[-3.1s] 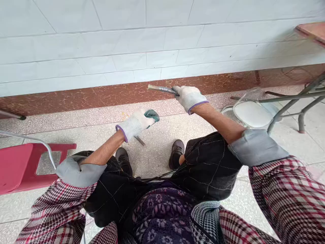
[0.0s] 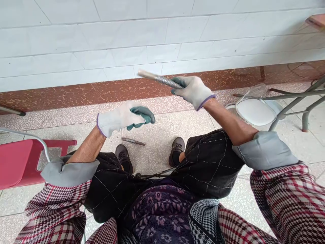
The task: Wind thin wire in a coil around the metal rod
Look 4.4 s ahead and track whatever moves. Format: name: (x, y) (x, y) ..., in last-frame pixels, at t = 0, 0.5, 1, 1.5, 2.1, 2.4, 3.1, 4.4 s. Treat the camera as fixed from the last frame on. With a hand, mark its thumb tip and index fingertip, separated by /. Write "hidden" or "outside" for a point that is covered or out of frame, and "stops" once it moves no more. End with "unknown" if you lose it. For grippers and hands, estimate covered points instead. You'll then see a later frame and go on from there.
metal rod with wire coil: (161, 80) (156, 134) (156, 103) (153, 82) (164, 65) (160, 71) (152, 61) (151, 58)
left hand: (145, 121)/(151, 121) (137, 106)/(143, 106) unknown
right hand: (172, 92)/(169, 84) (172, 135)/(165, 131) (171, 107)/(166, 103) (164, 103)/(163, 98) (172, 86)/(171, 79) (171, 88)/(169, 82) (164, 93)/(164, 85) (160, 94)/(159, 84)

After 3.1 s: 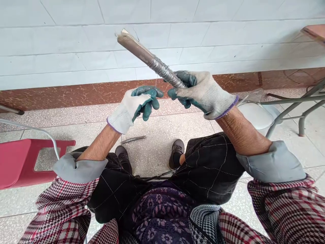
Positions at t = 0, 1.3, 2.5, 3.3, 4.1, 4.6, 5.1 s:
metal rod with wire coil: (156, 64) (156, 61) (162, 97) (156, 89) (163, 68) (167, 73) (155, 105)
short stick spool of thin wire: (134, 139) (135, 141) (136, 148) (136, 147) (133, 147) (132, 143) (135, 144)
left hand: (155, 96)/(159, 98) (155, 98)/(159, 101) (147, 115)/(153, 115) (148, 120)/(152, 120) (151, 110)/(156, 112) (153, 115)/(159, 115) (148, 114)/(151, 115)
right hand: (167, 96)/(167, 88) (164, 96)/(162, 86) (173, 109)/(167, 102) (169, 113)/(165, 107) (166, 88)/(164, 79) (177, 87)/(174, 79) (168, 122)/(163, 116)

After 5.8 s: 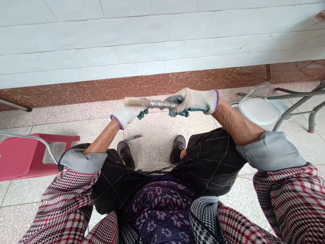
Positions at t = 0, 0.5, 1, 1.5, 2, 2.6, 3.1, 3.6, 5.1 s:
metal rod with wire coil: (154, 104) (153, 99) (152, 93) (164, 110) (156, 80) (161, 125) (160, 91) (159, 103) (150, 83)
short stick spool of thin wire: (132, 138) (138, 138) (137, 133) (136, 143) (137, 135) (134, 138) (136, 139) (136, 136) (133, 138)
left hand: (147, 108)/(152, 109) (152, 112)/(155, 112) (149, 108)/(152, 108) (150, 111)/(151, 112) (154, 111)/(157, 111) (148, 110)/(151, 111) (152, 114)/(156, 114) (150, 109)/(152, 113) (153, 107)/(158, 109)

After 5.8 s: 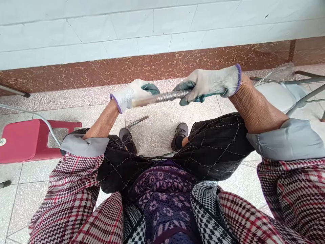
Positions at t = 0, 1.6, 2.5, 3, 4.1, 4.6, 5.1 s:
metal rod with wire coil: (160, 98) hidden (156, 20) outside (171, 99) (173, 38) (158, 106)
short stick spool of thin wire: (137, 122) (132, 124) (135, 120) (138, 126) (137, 124) (137, 118) (137, 131)
left hand: (152, 97)/(157, 97) (141, 73)/(149, 64) (139, 80)/(139, 82) (153, 95)/(156, 96) (141, 90)/(147, 89) (155, 99)/(159, 101) (147, 92)/(150, 91)

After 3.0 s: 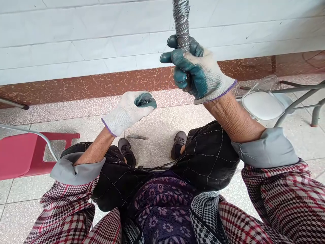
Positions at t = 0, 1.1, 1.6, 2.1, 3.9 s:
metal rod with wire coil: (181, 15) (169, 110) (167, 58) (156, 117) (170, 78)
short stick spool of thin wire: (137, 137) (136, 135) (136, 129) (136, 142) (138, 142)
left hand: (151, 108)/(154, 109) (140, 103)/(145, 102) (153, 111)/(157, 112) (146, 104)/(148, 103) (160, 108)/(162, 107)
right hand: (170, 60)/(157, 53) (179, 110)/(177, 108) (176, 82)/(173, 75) (173, 122)/(170, 116) (182, 97)/(182, 93)

